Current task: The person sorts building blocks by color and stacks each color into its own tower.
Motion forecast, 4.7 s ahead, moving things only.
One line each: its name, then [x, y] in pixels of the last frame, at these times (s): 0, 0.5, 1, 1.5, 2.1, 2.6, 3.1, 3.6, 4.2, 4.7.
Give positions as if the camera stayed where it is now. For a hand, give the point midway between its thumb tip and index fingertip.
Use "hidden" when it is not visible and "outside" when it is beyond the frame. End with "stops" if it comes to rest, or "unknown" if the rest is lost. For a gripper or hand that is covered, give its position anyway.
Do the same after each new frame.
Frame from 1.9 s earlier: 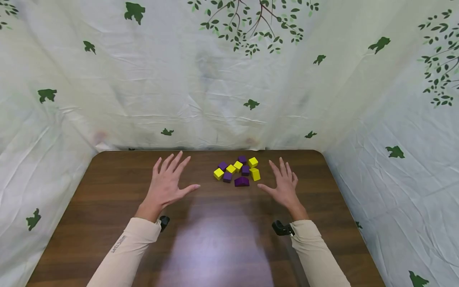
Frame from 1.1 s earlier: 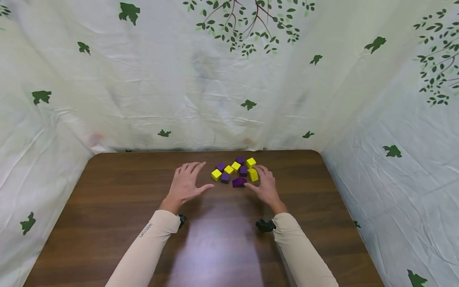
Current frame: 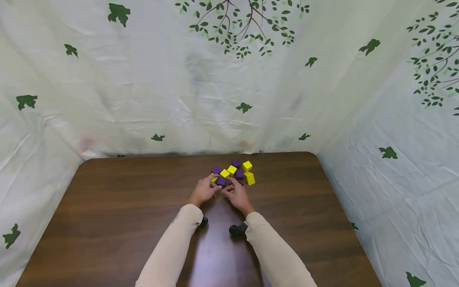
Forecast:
purple cube: [222, 182] [221, 182] [219, 183] [218, 185] [218, 189] [217, 189] [201, 192] [185, 193] [181, 194] [181, 194]
left hand: [214, 181] [215, 182] [214, 183] [214, 186] [212, 189] [209, 190] [193, 193] [177, 195] stops
right hand: [218, 184] [219, 184] [218, 186] [216, 188] [215, 191] [213, 190] [197, 193] [181, 195] stops

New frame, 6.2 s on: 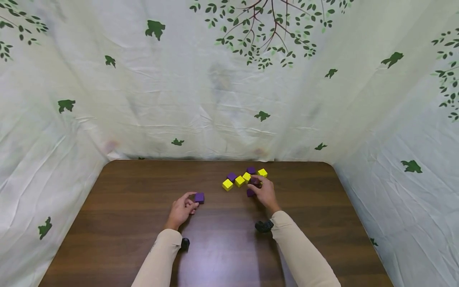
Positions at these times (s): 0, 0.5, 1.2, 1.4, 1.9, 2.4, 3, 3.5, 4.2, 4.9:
purple cube: [255, 182] [255, 182] [255, 181] [255, 181] [254, 180] [253, 182] [242, 186] [229, 192] [213, 197] [209, 198]
right hand: [243, 181] [251, 180] [249, 181] [249, 181] [249, 180] [247, 181] [236, 186] [225, 191] [208, 197] [205, 197]

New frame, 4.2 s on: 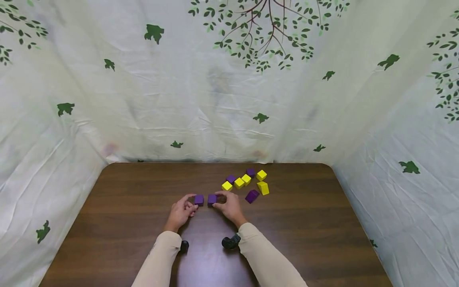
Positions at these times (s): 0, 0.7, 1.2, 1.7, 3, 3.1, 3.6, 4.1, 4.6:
right hand: [207, 199] [204, 199] [203, 200] [203, 200] [227, 179] stops

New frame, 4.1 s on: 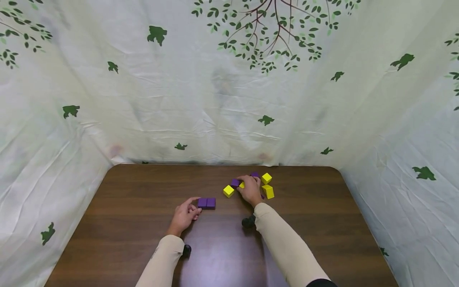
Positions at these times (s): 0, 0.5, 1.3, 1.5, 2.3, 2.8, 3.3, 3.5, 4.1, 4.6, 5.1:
purple cube: [235, 183] [236, 182] [231, 188] [227, 190] [208, 195] [202, 199] stops
right hand: [230, 183] [231, 182] [226, 189] [222, 191] [204, 195] [198, 199] [198, 199] unknown

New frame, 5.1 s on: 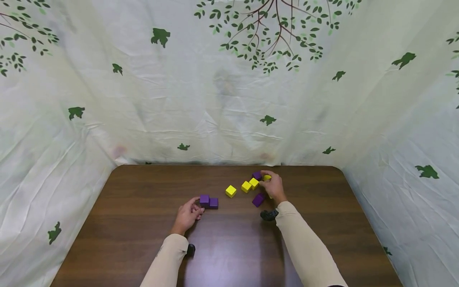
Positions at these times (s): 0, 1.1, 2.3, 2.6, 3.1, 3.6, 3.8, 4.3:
purple cube: [257, 176] [257, 178] [259, 175] [254, 179] [243, 187] [230, 193] [226, 195] [217, 198]
right hand: [253, 177] [251, 178] [252, 176] [248, 180] [238, 188] [225, 194] [221, 196] [213, 198]

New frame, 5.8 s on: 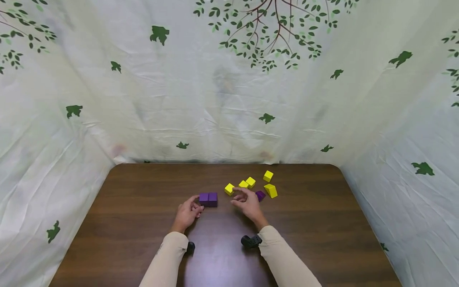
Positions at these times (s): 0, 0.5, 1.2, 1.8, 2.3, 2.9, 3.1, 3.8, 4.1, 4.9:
purple triangular block: [260, 195] [260, 195] [258, 197] [257, 197] [256, 199] [252, 203] [249, 203] [234, 201] [227, 196] [212, 194]
right hand: [226, 195] [251, 192] [252, 196] [250, 197] [250, 199] [245, 202] [242, 203] [228, 200] [222, 196] [207, 193]

